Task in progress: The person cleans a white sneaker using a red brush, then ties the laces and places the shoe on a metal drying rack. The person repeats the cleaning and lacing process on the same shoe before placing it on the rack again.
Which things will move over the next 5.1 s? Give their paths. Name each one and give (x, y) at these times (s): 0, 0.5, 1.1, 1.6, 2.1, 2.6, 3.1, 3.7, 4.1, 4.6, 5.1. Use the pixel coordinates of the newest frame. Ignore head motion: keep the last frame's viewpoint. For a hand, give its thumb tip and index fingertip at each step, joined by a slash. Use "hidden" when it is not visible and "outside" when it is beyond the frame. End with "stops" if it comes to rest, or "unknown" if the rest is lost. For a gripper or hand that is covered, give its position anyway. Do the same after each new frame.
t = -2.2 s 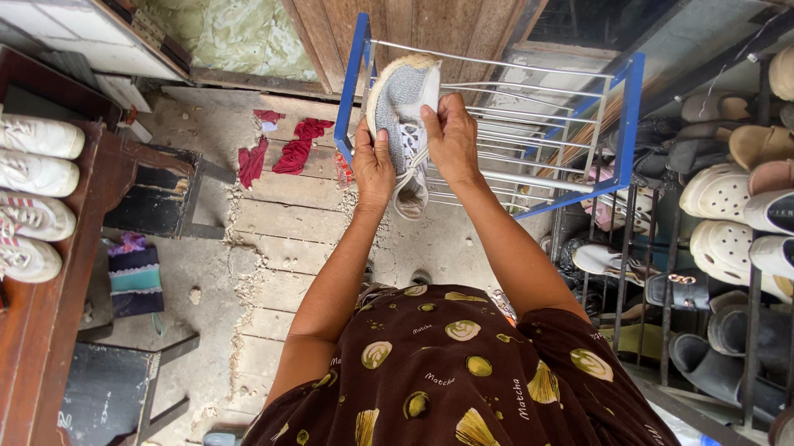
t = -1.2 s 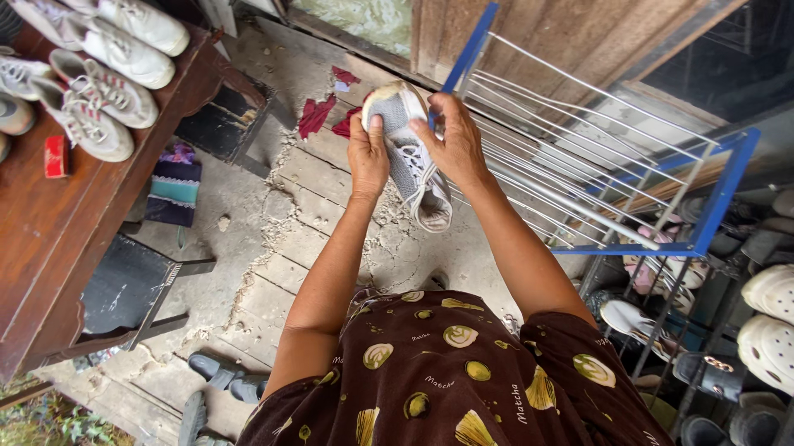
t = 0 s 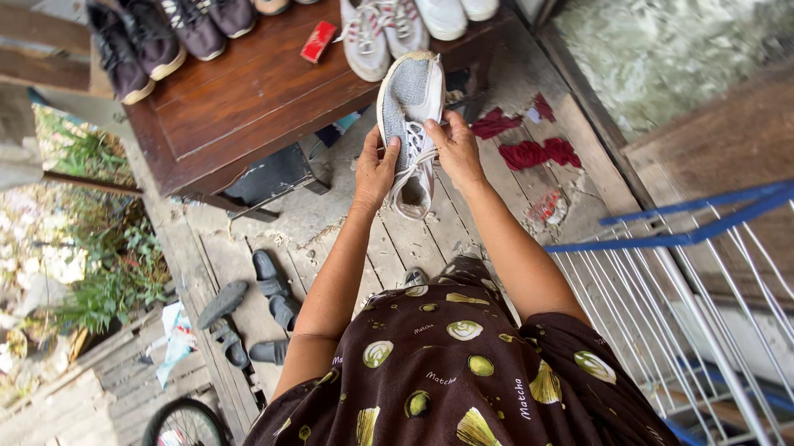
white and grey mesh sneaker: (412, 130) (325, 126) (283, 93) (281, 76) (290, 67) (290, 53) (298, 34) (305, 29) (304, 13) outside outside
red brush: (318, 41) (318, 41) (318, 41) (343, 53) (366, 57) (316, 1) outside (319, 2) outside (310, 9) (308, 6)
left hand: (395, 141)/(387, 123) (306, 134)/(303, 119) (266, 101)/(261, 90) (264, 83)/(260, 73) (271, 64)/(268, 53) (269, 48)/(268, 36) (278, 21)/(279, 6) (280, 16)/outside (278, 5)/outside outside (249, 2)/outside
right hand: (428, 121)/(429, 117) (337, 112)/(338, 108) (309, 71)/(313, 67) (331, 67)/(337, 55) (343, 72)/(361, 55) (308, 24)/outside outside (318, 18)/outside (305, 14)/outside (304, 30)/(287, 5) (299, 27)/outside

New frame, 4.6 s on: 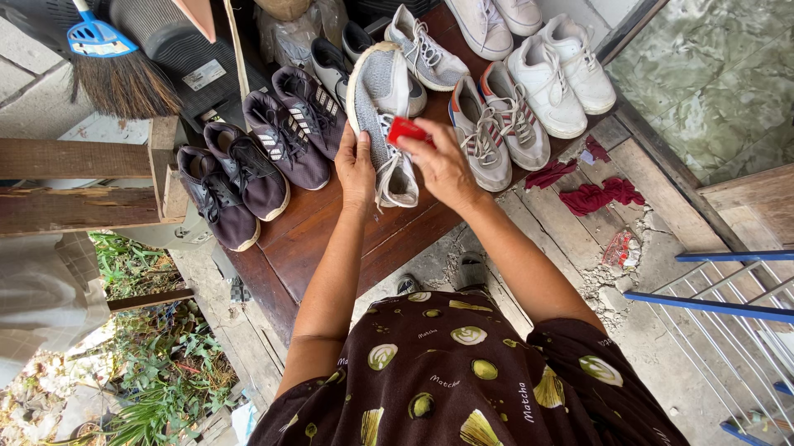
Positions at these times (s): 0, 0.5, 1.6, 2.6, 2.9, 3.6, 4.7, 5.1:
white and grey mesh sneaker: (382, 124) (363, 126) (298, 163) (338, 145) (415, 135) (585, 157) (656, 200) (693, 267)
red brush: (409, 134) (405, 130) (369, 137) (386, 189) stops
left hand: (363, 133)/(355, 115) (346, 139)/(342, 124) (285, 178)/(279, 164) (321, 156)/(317, 140) (396, 142)/(395, 122) (545, 189)/(542, 180) (630, 203)/(629, 199) (659, 264)/(672, 254)
right hand: (413, 155)/(399, 139) (406, 152)/(394, 133) (367, 160)/(358, 140) (380, 152)/(380, 144) (428, 143)/(431, 129) (589, 163)/(599, 159) (691, 245)/(693, 240) (705, 286)/(711, 277)

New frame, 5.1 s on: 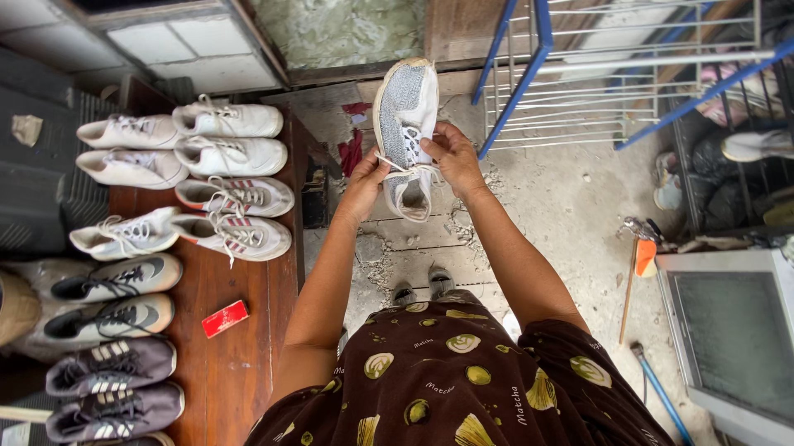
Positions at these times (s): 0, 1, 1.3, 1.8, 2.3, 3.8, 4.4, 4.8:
white and grey mesh sneaker: (407, 136) (554, 159) (561, 155) (612, 128) (684, 107) outside outside outside
left hand: (390, 159)/(393, 142) (537, 122)/(536, 115) (532, 127)/(529, 116) (585, 127)/(566, 102) (665, 135)/(646, 93) outside outside outside
right hand: (423, 141)/(425, 127) (574, 148)/(571, 144) (599, 152)/(613, 139) (634, 138)/(641, 146) (677, 123)/(721, 113) outside outside outside

